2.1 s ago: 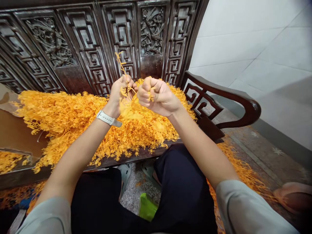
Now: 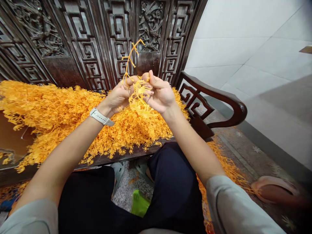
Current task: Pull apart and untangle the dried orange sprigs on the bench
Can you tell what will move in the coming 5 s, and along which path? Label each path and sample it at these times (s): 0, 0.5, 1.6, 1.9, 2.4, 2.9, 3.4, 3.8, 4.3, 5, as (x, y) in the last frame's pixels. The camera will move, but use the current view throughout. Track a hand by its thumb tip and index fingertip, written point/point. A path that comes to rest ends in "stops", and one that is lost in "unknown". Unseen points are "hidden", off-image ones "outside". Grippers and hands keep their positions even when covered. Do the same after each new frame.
branched dried orange sprig: (133, 79) (143, 86) (121, 78) (122, 73) (130, 70) (127, 72) (130, 81) (129, 81) (125, 77) (122, 75)
left hand: (145, 85)/(136, 87) (146, 87)/(143, 92) (141, 86)/(128, 92) (137, 77)/(130, 86) (152, 83)/(136, 84) (144, 73)/(136, 81) (151, 83)/(148, 89) (145, 94)/(137, 93) (141, 73)/(141, 79) (139, 78)/(137, 75)

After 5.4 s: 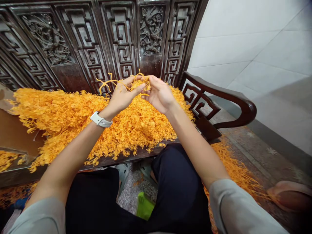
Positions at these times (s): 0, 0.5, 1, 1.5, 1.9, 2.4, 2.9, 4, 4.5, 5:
branched dried orange sprig: (129, 83) (130, 84) (131, 87) (129, 87) (126, 79) (131, 85) (114, 78) (124, 108) (124, 112) (115, 115)
left hand: (147, 86)/(144, 83) (146, 83)/(139, 86) (149, 89)/(143, 93) (147, 92)/(141, 90) (138, 77)/(135, 78) (142, 87)/(136, 85) (130, 73)/(130, 71) (130, 103)/(126, 104) (134, 112)/(128, 117) (131, 112)/(123, 122)
right hand: (148, 72)/(143, 81) (145, 74)/(146, 85) (142, 80)/(148, 87) (150, 73)/(150, 83) (160, 71)/(150, 77) (146, 82)/(148, 92) (149, 82)/(152, 82) (130, 110)/(135, 112) (126, 97)/(134, 103) (118, 104)/(121, 108)

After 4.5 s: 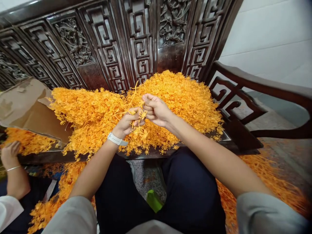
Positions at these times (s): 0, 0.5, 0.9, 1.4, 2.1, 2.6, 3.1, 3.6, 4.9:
branched dried orange sprig: (136, 112) (127, 114) (131, 115) (130, 112) (130, 111) (126, 113) (125, 112) (123, 113) (152, 105)
left hand: (147, 113)/(140, 117) (143, 112)/(136, 122) (142, 113)/(140, 117) (134, 104)/(137, 115) (128, 102)/(134, 116) (122, 99)/(129, 115) (130, 103)/(137, 113) (128, 107)/(137, 119) (159, 96)/(158, 107)
right hand: (139, 97)/(147, 102) (130, 104)/(134, 107) (133, 98)/(136, 109) (134, 91)/(135, 106) (132, 94)/(139, 102) (162, 80)/(161, 85) (138, 100)/(143, 110) (164, 84)/(166, 86) (162, 82)/(161, 93)

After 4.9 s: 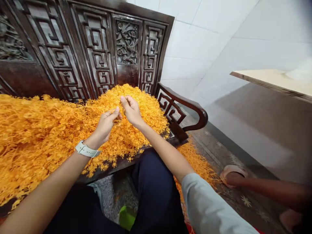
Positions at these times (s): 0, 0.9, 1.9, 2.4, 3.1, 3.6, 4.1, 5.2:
branched dried orange sprig: (115, 116) (110, 121) (104, 121) (98, 117) (91, 101) (101, 106) (123, 115) (62, 99)
left hand: (121, 107)/(121, 117) (122, 111)/(120, 117) (124, 114)/(118, 122) (111, 105)/(115, 104) (110, 104)/(92, 89) (114, 106)/(104, 97) (128, 119)/(128, 108) (81, 98)/(76, 98)
right hand: (122, 95)/(123, 105) (117, 103)/(124, 112) (113, 108)/(117, 110) (127, 99)/(129, 97) (111, 106)/(116, 112) (112, 109)/(115, 107) (137, 97)/(142, 98) (114, 100)/(120, 90)

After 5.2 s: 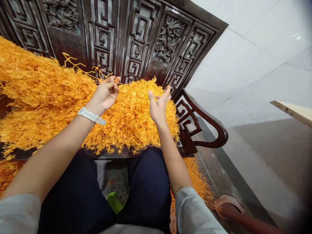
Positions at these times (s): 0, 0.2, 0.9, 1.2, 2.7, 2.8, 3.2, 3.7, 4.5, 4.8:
branched dried orange sprig: (100, 75) (112, 79) (113, 84) (102, 86) (98, 88) (98, 86) (129, 86) (131, 99) (124, 93) (130, 97)
left hand: (115, 79)/(112, 77) (127, 84)/(126, 82) (124, 87)/(120, 88) (109, 84)/(104, 83) (112, 86)/(106, 90) (109, 82)/(103, 86) (138, 88)/(133, 94) (145, 106)/(138, 105) (142, 90)/(141, 92) (143, 97)/(139, 98)
right hand: (148, 89)/(154, 82) (136, 95)/(140, 99) (132, 102)/(138, 98) (126, 121)/(125, 110) unknown

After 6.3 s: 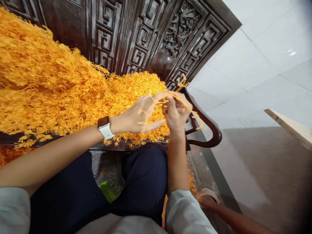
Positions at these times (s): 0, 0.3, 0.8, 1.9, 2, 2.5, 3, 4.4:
branched dried orange sprig: (175, 103) (209, 150) hidden hidden hidden hidden hidden hidden
flowering dried orange sprig: hidden hidden hidden (141, 91) (164, 85) (160, 97) (160, 93) (124, 60)
left hand: (161, 122)/(174, 98) (159, 134)/(168, 129) (102, 89)/(103, 85) (99, 87)/(97, 79) (97, 87)/(96, 78) (137, 84)/(140, 81) (157, 89)/(146, 94) (121, 62)/(123, 71)
right hand: (168, 96)/(162, 96) (199, 147)/(200, 151) (180, 150)/(183, 154) (163, 79)/(161, 90) (182, 80)/(182, 91) (172, 81)/(165, 90) (175, 83)/(164, 89) (164, 86)/(161, 89)

